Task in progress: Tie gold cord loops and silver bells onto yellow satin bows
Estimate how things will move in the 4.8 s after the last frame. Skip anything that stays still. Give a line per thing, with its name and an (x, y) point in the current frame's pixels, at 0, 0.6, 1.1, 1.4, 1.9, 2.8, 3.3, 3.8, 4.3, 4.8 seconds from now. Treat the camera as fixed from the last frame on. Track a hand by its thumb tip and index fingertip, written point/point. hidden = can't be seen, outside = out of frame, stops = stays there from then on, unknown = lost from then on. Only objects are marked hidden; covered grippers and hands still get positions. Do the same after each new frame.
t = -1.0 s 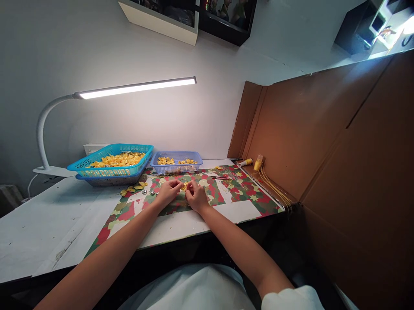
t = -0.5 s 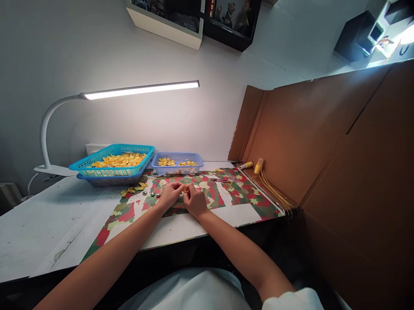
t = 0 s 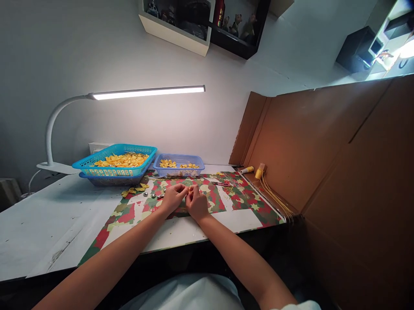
left hand: (189, 188)/(188, 194) (188, 185)/(186, 191) (184, 180)/(181, 187) (192, 187)/(189, 191) (189, 186)/(188, 189) (190, 188)/(188, 190) (186, 189)/(186, 190) (186, 190)/(186, 192) stops

